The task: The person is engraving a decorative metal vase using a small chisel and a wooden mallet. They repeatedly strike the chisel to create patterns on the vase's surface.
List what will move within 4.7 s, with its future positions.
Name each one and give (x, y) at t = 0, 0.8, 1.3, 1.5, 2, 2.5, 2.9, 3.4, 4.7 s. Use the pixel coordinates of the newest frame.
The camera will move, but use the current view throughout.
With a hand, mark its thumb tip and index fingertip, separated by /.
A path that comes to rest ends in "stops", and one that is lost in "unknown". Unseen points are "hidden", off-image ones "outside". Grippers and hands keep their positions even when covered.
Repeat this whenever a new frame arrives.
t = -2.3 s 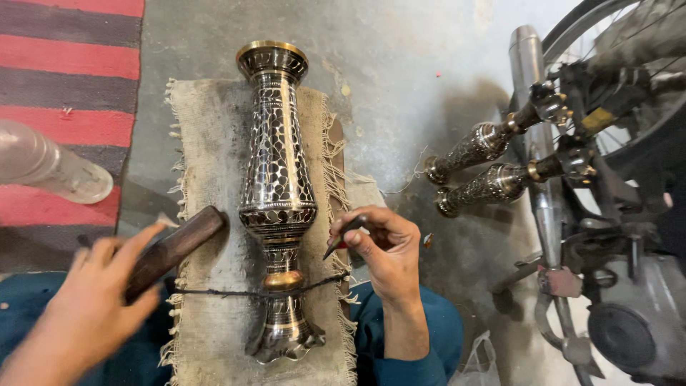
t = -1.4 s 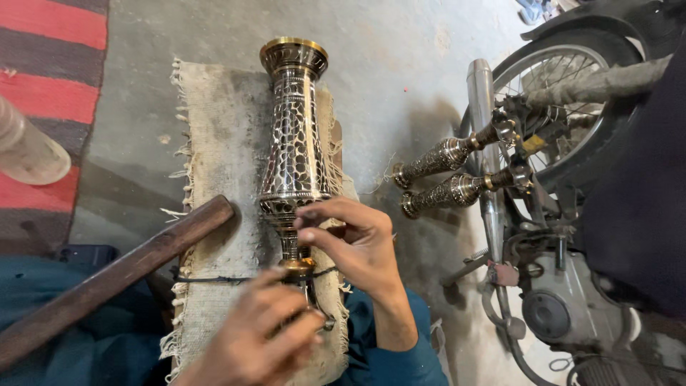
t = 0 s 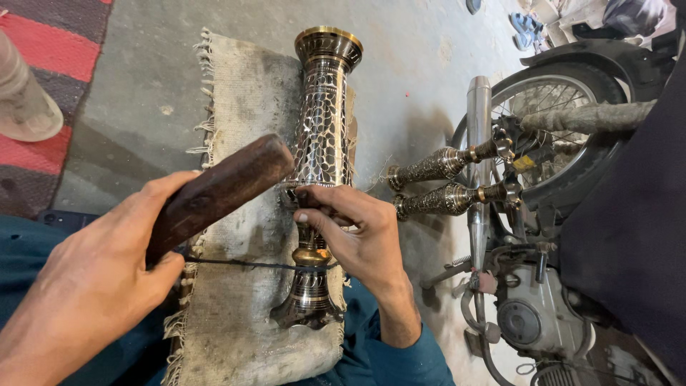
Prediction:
dark wooden mallet stick: (198, 204) (199, 201) (196, 183) (204, 192) (201, 190) (202, 184) (204, 184) (190, 182) (186, 182)
left hand: (174, 259)/(180, 175) (164, 244)/(185, 153) (176, 241)/(192, 149) (168, 238)/(187, 148) (166, 236)/(192, 145) (161, 232)/(193, 154) (162, 228)/(194, 144) (154, 232)/(176, 146) (133, 232)/(191, 151)

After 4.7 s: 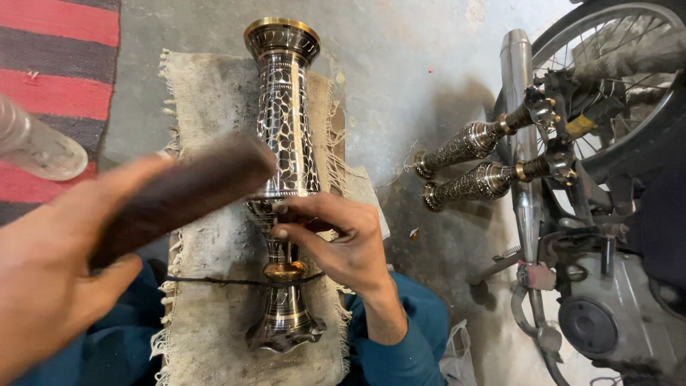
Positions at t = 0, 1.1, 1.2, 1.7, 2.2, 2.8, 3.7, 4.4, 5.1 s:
dark wooden mallet stick: (161, 204) (158, 216) (149, 204) (149, 206) (155, 204) (143, 206) (110, 273) (160, 255) (190, 246)
small metal chisel: (282, 211) (275, 213) (274, 212) (278, 213) (282, 215) (288, 214) (356, 232) (280, 213) (289, 211)
left hand: (131, 255)/(170, 173) (110, 255)/(160, 166) (100, 254)/(144, 157) (93, 244)/(145, 155) (91, 233)/(159, 151) (76, 237)/(135, 159) (344, 332)/(350, 308) (171, 276)/(155, 219) (183, 293)/(176, 231)
right hand: (282, 229)/(282, 205) (273, 233)/(273, 207) (274, 233)/(273, 204) (277, 234)/(277, 208) (278, 231)/(278, 210) (295, 227)/(294, 209) (358, 229)/(362, 208) (281, 231)/(276, 205) (292, 228)/(286, 200)

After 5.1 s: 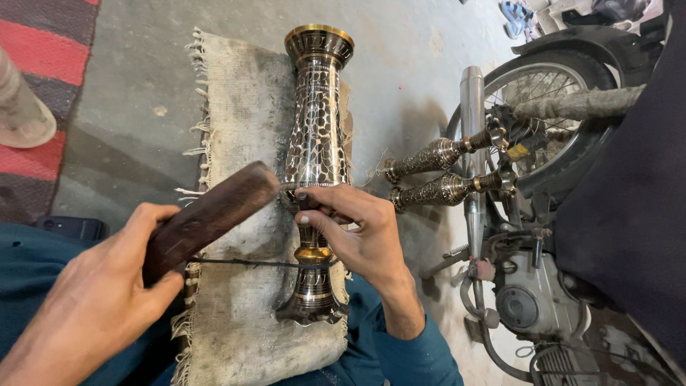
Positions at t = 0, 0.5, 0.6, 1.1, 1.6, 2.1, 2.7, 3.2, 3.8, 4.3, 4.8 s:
dark wooden mallet stick: (193, 228) (206, 211) (206, 207) (211, 209) (209, 206) (204, 207) (195, 202) (213, 205) (188, 196) (177, 191) (173, 183)
left hand: (176, 278)/(168, 214) (181, 249)/(190, 163) (176, 248)/(193, 165) (185, 245)/(204, 162) (173, 242)/(204, 156) (166, 244)/(196, 156) (167, 239)/(187, 143) (174, 239)/(211, 155) (136, 240)/(187, 154) (117, 244)/(182, 148) (122, 234)/(188, 138)
right hand: (304, 216)/(303, 190) (302, 218)/(304, 193) (301, 219)/(302, 194) (302, 221)/(301, 197) (306, 221)/(305, 197) (301, 222)/(302, 199) (300, 221)/(301, 197) (296, 224)/(299, 201) (296, 224)/(300, 196) (295, 226)/(296, 202) (295, 225)/(295, 202)

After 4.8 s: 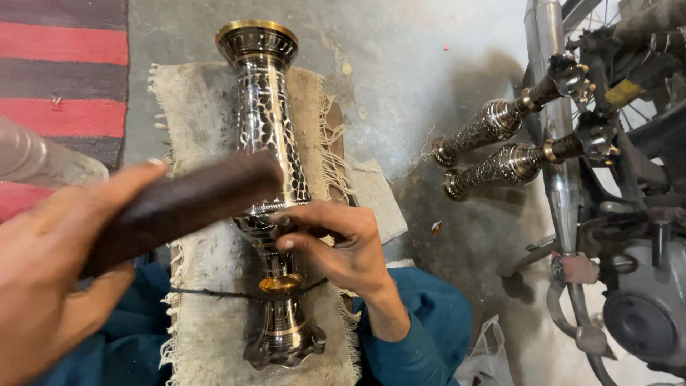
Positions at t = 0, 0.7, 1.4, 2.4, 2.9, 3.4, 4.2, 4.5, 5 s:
dark wooden mallet stick: (155, 217) (116, 227) (124, 287) (176, 266) (194, 260) (180, 244) (158, 225) (182, 228) (162, 215)
small metal chisel: (284, 223) (337, 219) (354, 232) (278, 219) stops
left hand: (127, 267)/(157, 173) (113, 279)/(107, 199) (348, 346)/(351, 320) (187, 304)/(170, 256) (194, 300)/(179, 242) (186, 291)/(176, 208) (173, 270)/(156, 185) (187, 282)/(185, 194) (179, 271)/(161, 180)
right hand: (285, 239)/(280, 216) (344, 211)/(342, 192) (357, 228)/(362, 200) (282, 234)/(274, 213) (281, 233)/(272, 207) (287, 231)/(278, 206) (288, 232)/(279, 206) (280, 237)/(273, 209) (280, 236)/(276, 209)

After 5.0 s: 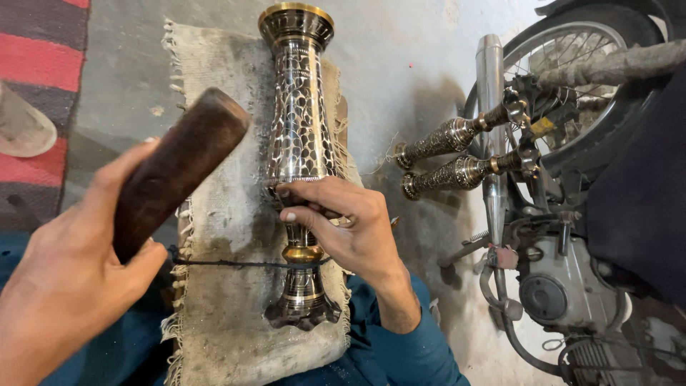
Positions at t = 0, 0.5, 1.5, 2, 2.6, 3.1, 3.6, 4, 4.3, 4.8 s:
dark wooden mallet stick: (166, 180) (173, 188) (167, 182) (171, 175) (182, 191) (179, 177) (184, 172) (174, 182) (192, 187) (181, 176)
small metal chisel: (285, 196) (287, 198) (291, 198) (291, 198) (290, 200) (291, 201) stops
left hand: (161, 245)/(152, 144) (157, 248)/(164, 154) (138, 249)/(160, 150) (135, 238)/(159, 134) (120, 243)/(178, 141) (130, 231)/(165, 132) (127, 223)/(171, 127) (107, 209)/(170, 129) (113, 213)/(182, 131) (95, 215)/(174, 128)
right hand: (288, 214)/(287, 187) (288, 214)/(285, 190) (291, 213)/(291, 188) (289, 214)/(289, 191) (289, 218)/(289, 192) (288, 219)/(288, 194) (289, 219)/(290, 194) (287, 218)/(290, 195) stops

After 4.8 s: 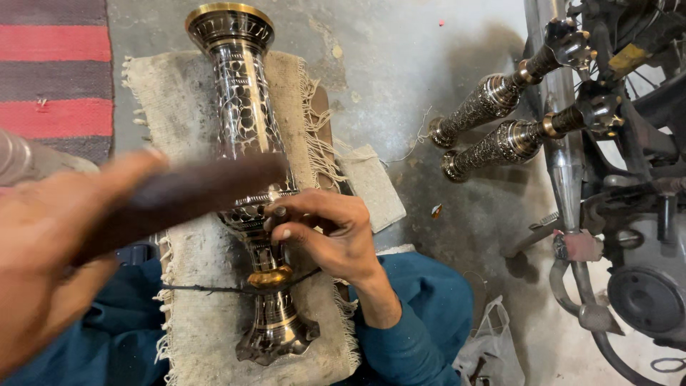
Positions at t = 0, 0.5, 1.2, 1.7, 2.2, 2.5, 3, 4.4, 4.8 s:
dark wooden mallet stick: (155, 206) (158, 194) (113, 272) (183, 327) hidden hidden hidden (206, 295) (215, 297)
small metal chisel: (279, 216) (283, 217) (351, 208) (364, 302) (336, 295) (341, 326) (399, 299) (284, 264) (282, 261)
large engraved metal vase: (255, 179) (255, 179) (255, 179) (255, 179) (274, 169) (277, 197) (284, 203) stops
black cord: (242, 291) (242, 291) (242, 291) (242, 291) (281, 243) (287, 233) (298, 244) stops
left hand: (101, 249)/(145, 160) (107, 227)/(158, 148) (91, 317)/(101, 254) (174, 323)/(173, 295) (266, 252)/(258, 241) (278, 253)/(265, 237) (288, 268)/(262, 193) (216, 346)/(196, 294) (205, 347)/(195, 293)
right hand: (277, 232)/(275, 210) (282, 232)/(281, 215) (368, 205)/(363, 193) (353, 300)/(350, 290) (328, 293)/(328, 283) (335, 315)/(337, 311) (389, 294)/(396, 290) (281, 284)/(284, 254) (280, 281)/(286, 250)

